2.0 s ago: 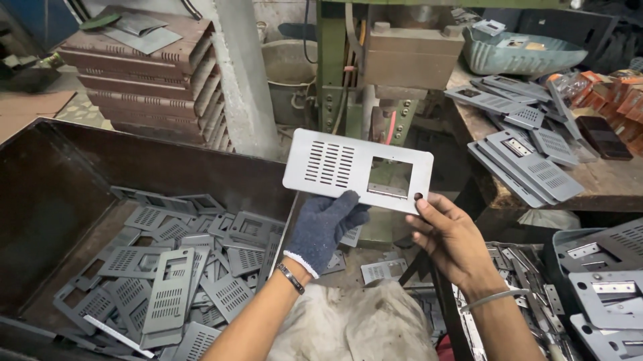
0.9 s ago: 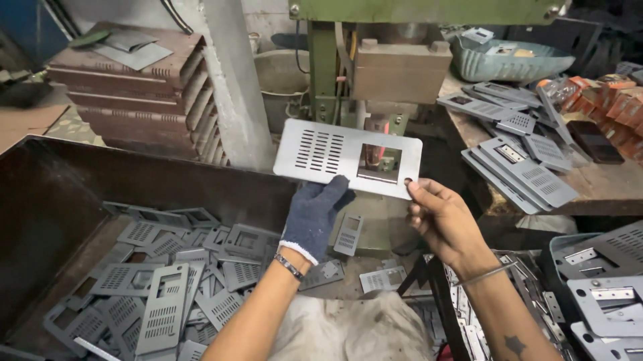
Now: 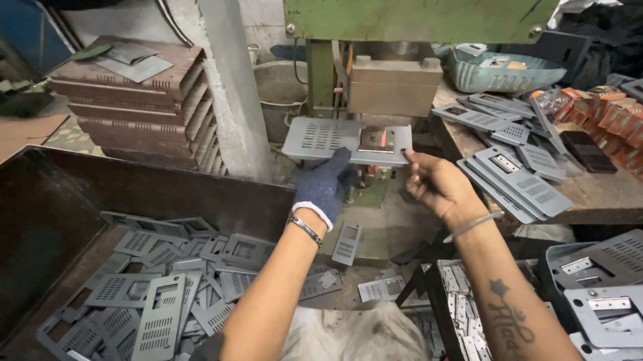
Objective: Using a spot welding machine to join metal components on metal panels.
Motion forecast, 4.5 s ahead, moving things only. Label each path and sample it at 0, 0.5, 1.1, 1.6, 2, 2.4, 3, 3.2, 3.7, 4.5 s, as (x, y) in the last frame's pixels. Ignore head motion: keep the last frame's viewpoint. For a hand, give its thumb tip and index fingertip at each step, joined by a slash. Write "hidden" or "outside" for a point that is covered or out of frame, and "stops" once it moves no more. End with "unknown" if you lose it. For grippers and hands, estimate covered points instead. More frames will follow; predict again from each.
gray vented metal panel with hinge: (348, 141) (346, 146) (346, 146) (349, 146) (355, 145) (356, 146) (340, 144) (336, 145) (335, 143) (445, 238)
left hand: (344, 153)/(341, 149) (343, 155)/(339, 152) (342, 155)/(340, 154) (325, 152)/(324, 152) (331, 152)/(327, 151) (331, 152)/(326, 153) (312, 150)/(312, 148) (309, 150)/(312, 150) (305, 151)/(307, 150) (377, 248)/(378, 221)
right hand: (412, 152)/(408, 155) (409, 155)/(404, 157) (410, 154)/(406, 156) (412, 153)/(410, 156) (420, 154)/(416, 157) (422, 155)/(416, 159) (400, 153)/(400, 158) (397, 154)/(396, 158) (416, 166)/(404, 176) (500, 256)/(498, 250)

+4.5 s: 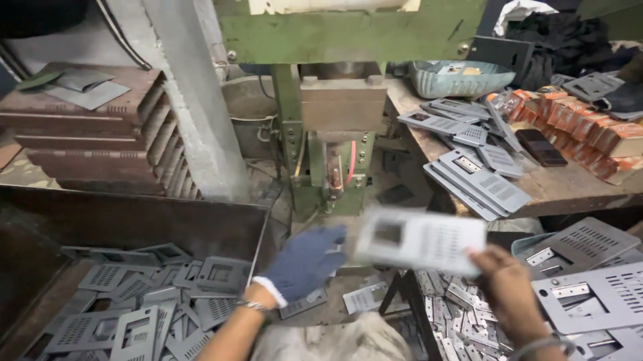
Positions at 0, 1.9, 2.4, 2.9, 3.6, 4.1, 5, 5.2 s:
gray vented metal panel with hinge: (419, 241) (488, 162) stops
gray vented metal panel: (189, 344) (227, 337) (178, 295) (142, 289) (317, 247) (317, 236) (313, 221) (309, 221)
left hand: (346, 259)/(346, 232) (224, 309)/(223, 310) (156, 290)/(138, 278) (114, 292)/(117, 283) (271, 272)/(271, 242) (259, 228)/(275, 234) (317, 240)/(327, 235) (312, 242)/(320, 235)

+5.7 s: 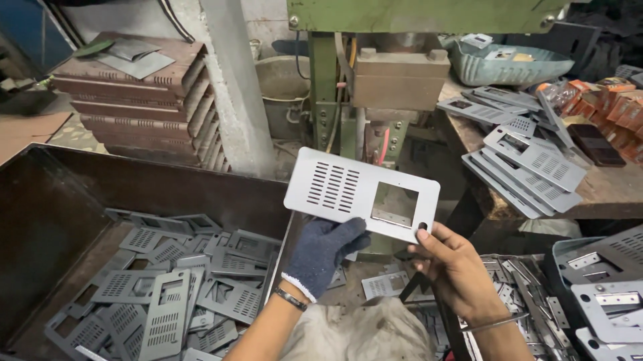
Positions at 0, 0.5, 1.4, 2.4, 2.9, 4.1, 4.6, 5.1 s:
gray vented metal panel: (362, 196) (354, 185) (351, 142) (355, 140) (362, 139) (338, 138) (337, 141) (329, 251)
small silver hinge: (391, 219) (386, 207) (381, 155) (386, 145) (391, 145) (362, 144) (359, 147) (294, 262)
left hand: (357, 223)/(363, 220) (349, 212)/(355, 207) (348, 158)/(344, 152) (328, 148)/(325, 145) (335, 147)/(330, 144) (310, 146)/(307, 142) (303, 143)/(307, 138) (337, 209)/(336, 206)
right hand: (423, 233)/(414, 225) (422, 219)/(415, 214) (418, 157)/(414, 162) (418, 149)/(417, 153) (425, 150)/(423, 154) (401, 148)/(400, 152) (414, 162)/(404, 170) (422, 199)/(407, 197)

